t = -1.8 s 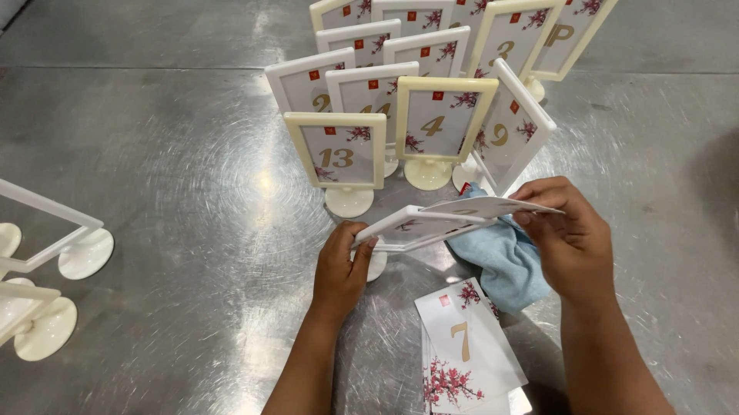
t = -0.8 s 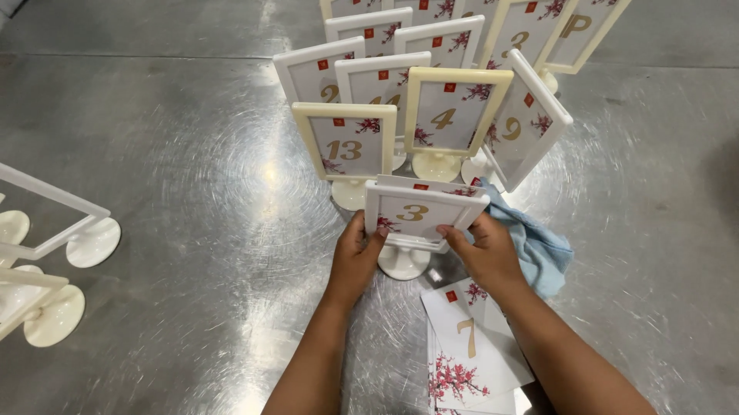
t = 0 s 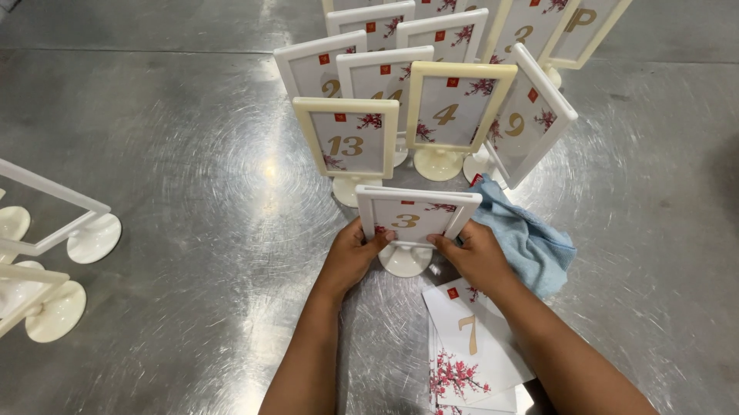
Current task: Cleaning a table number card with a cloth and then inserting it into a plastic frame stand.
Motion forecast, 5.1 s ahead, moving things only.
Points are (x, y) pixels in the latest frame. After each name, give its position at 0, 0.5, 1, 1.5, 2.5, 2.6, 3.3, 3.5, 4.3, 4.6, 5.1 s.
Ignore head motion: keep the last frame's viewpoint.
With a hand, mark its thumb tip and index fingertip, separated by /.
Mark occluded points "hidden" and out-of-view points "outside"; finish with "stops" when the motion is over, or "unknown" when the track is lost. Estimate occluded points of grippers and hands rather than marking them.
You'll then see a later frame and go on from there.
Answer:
white plastic frame stand: (412, 221) (416, 212) (428, 158) stops
number 3 card with blossoms: (410, 220) (413, 212) (425, 159) stops
light blue cloth: (525, 240) (525, 240) (525, 240) (525, 240) (492, 233) (486, 234) (405, 260) (390, 273) (400, 282) (461, 242) (433, 258)
clear plastic sheet: hidden hidden hidden (438, 257) (441, 266) (429, 258) (410, 274) (411, 273) (415, 275) (430, 280) (413, 276)
left hand: (395, 233)/(394, 227) (377, 234)/(373, 225) (409, 233)/(379, 181) (439, 283)/(432, 246) (428, 263)/(448, 226) (416, 252)/(431, 218) (390, 237)/(439, 221) (395, 239)/(437, 217) (385, 242)/(443, 226) (416, 250)/(450, 226) (385, 239)/(420, 210)
right hand: (434, 241)/(430, 223) (444, 228)/(447, 208) (453, 219)/(477, 168) (454, 307)/(455, 247) (491, 234)/(505, 213) (493, 237)/(519, 205) (445, 288)/(425, 262) (424, 290)/(407, 279) (427, 303)/(411, 280) (488, 260)/(480, 218) (475, 264)/(452, 237)

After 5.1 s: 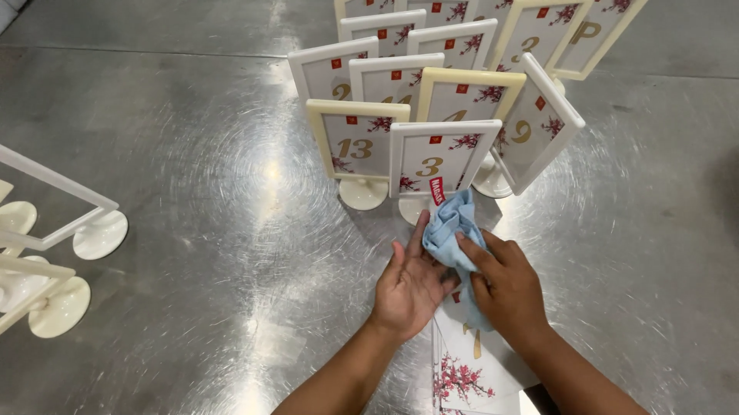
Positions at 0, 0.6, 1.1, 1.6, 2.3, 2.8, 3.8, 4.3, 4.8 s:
light blue cloth: (456, 242) (409, 288) (408, 293) (407, 286) (454, 242) (474, 234) (490, 229) (451, 245) (436, 255)
clear plastic sheet: (420, 274) (405, 260) (388, 252) (393, 254) (415, 271) (441, 272) (446, 270) (417, 269) (400, 262)
left hand: (394, 237)/(427, 209) (371, 233)/(414, 208) (349, 226)/(391, 198) (350, 229)/(399, 200) (383, 239)/(441, 216) (415, 262)/(454, 226) (424, 263)/(461, 234) (396, 240)/(438, 212) (363, 234)/(408, 202)
right hand: (481, 264)/(458, 237) (437, 305)/(411, 300) (439, 304)/(404, 304) (432, 305)/(405, 301) (474, 262)/(455, 243) (493, 258)/(476, 232) (503, 254)/(493, 225) (469, 268)/(448, 249) (461, 279)/(441, 264)

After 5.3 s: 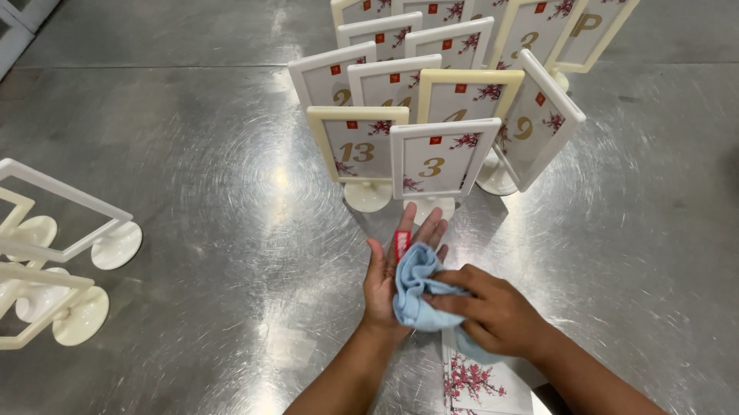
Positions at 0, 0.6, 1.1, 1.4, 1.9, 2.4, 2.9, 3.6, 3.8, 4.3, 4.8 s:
light blue cloth: (424, 289) (438, 274) (475, 235) (436, 269) (424, 285) (515, 218) (538, 238) (506, 220) (464, 238) (472, 241) (439, 268)
clear plastic sheet: (404, 265) (426, 276) (447, 274) (425, 273) (409, 265) (418, 232) (448, 242) (414, 258) (432, 279) (445, 282) (428, 279)
left hand: (370, 238)/(414, 203) (412, 247)/(452, 224) (429, 256)/(468, 239) (398, 243)/(463, 240) (381, 236)/(417, 208) (404, 238)/(418, 211) (447, 262)/(396, 212) (393, 234)/(410, 210) (410, 245)/(446, 220) (419, 266)/(461, 235) (399, 254)/(462, 240)
right hand: (455, 305)/(427, 299) (459, 287)/(445, 274) (497, 261)/(482, 233) (462, 291)/(435, 278) (451, 299)/(419, 296) (500, 234)/(508, 211) (476, 265)/(467, 234) (514, 231)/(522, 204) (473, 272)/(457, 235) (484, 276)/(471, 246) (455, 295)/(437, 281)

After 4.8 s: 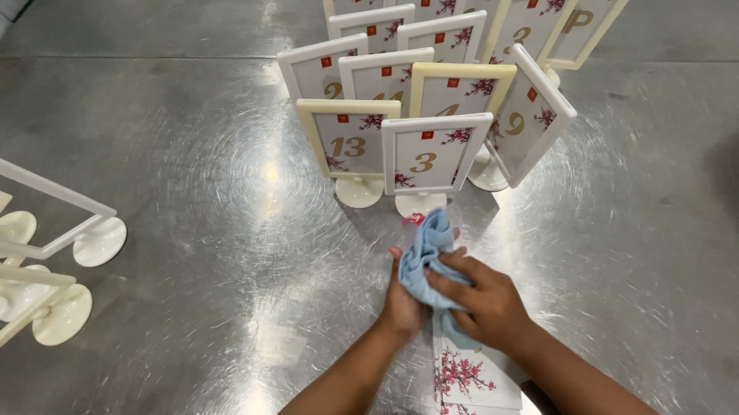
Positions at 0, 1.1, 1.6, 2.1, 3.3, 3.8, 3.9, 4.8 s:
light blue cloth: (432, 263) (428, 256) (432, 252) (447, 243) (436, 245) (440, 245) (424, 263) (413, 280)
clear plastic sheet: (420, 274) (384, 255) (388, 257) (411, 270) (404, 269) (396, 265) (395, 264) (383, 259)
left hand: (392, 249)/(455, 235) (336, 230)/(386, 198) (347, 228)/(394, 198) (389, 238)/(436, 211) (376, 236)/(432, 213) (364, 233)/(405, 204) (365, 235)/(406, 204) (350, 236)/(384, 198)
right hand: (447, 290)/(430, 276) (455, 285)/(432, 261) (459, 282)/(439, 253) (467, 275)/(449, 249) (460, 275)/(445, 248) (462, 276)/(442, 249) (455, 296)/(425, 271) (441, 300)/(413, 288)

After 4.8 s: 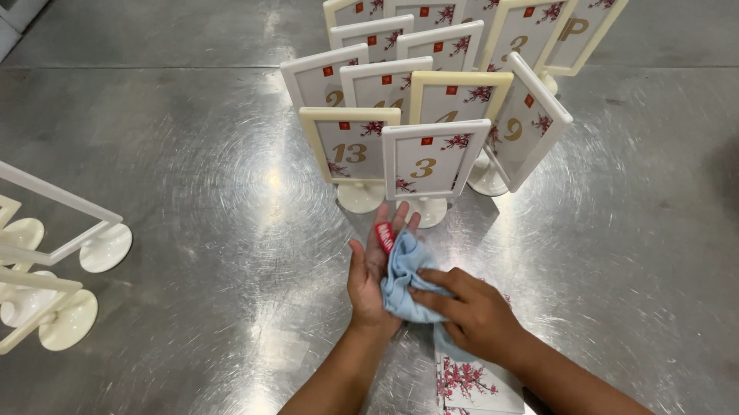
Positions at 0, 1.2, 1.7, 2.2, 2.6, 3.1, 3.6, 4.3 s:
white plastic frame stand: (431, 163) (431, 163) (431, 163) (424, 199) (444, 222) (418, 218) (405, 219) (410, 223)
number 3 card with blossoms: (427, 165) (427, 165) (427, 165) (421, 202) (444, 224) (422, 209) (408, 209) (416, 217)
light blue cloth: (413, 282) (507, 246) stops
clear plastic sheet: (385, 263) (500, 264) hidden hidden hidden hidden (510, 234) (548, 173)
left hand: (352, 241)/(386, 203) (455, 288)/(454, 296) (400, 221)/(370, 182) (384, 219)/(392, 205) (393, 231)/(404, 224) (369, 228)/(375, 216) (358, 225)/(362, 217) (365, 239)/(371, 221)
right hand: (442, 303)/(415, 292) (540, 223)/(543, 191) (485, 221)/(491, 177) (462, 225)/(468, 182) (464, 225)/(467, 217) (490, 217)/(486, 193) (532, 221)/(518, 217) (611, 180)/(632, 172)

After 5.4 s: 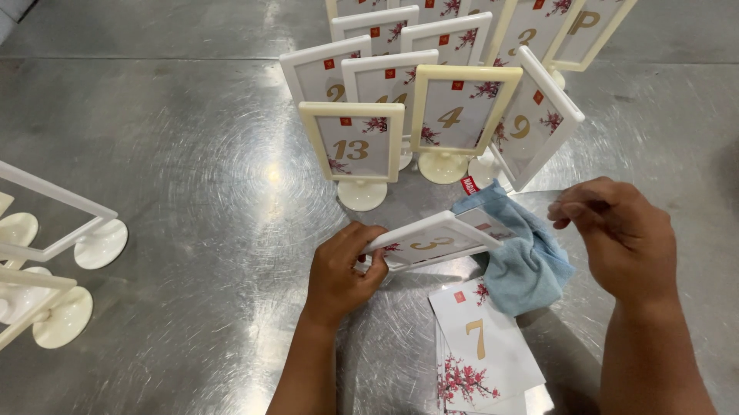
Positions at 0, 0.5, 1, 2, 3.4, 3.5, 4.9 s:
white plastic frame stand: (427, 243) (427, 238) (431, 235) (432, 232) (436, 232) (436, 231) (424, 226)
number 3 card with blossoms: (436, 241) (435, 235) (435, 231) (436, 230) (438, 229) (438, 229) (421, 227)
clear plastic sheet: (525, 217) (509, 207) (500, 209) (469, 217) (461, 219) (459, 219) (423, 225)
left hand: (377, 251)/(386, 235) (377, 246)/(387, 228) (396, 240)/(383, 223) (395, 244)/(385, 220) (403, 246)/(387, 228) (398, 252)/(388, 225) (382, 239)/(377, 227)
right hand: (572, 204)/(573, 204) (553, 204)/(539, 203) (546, 204)/(539, 200) (507, 212)/(499, 186) (525, 204)/(519, 178) (524, 204)/(518, 181) (453, 247)/(447, 221)

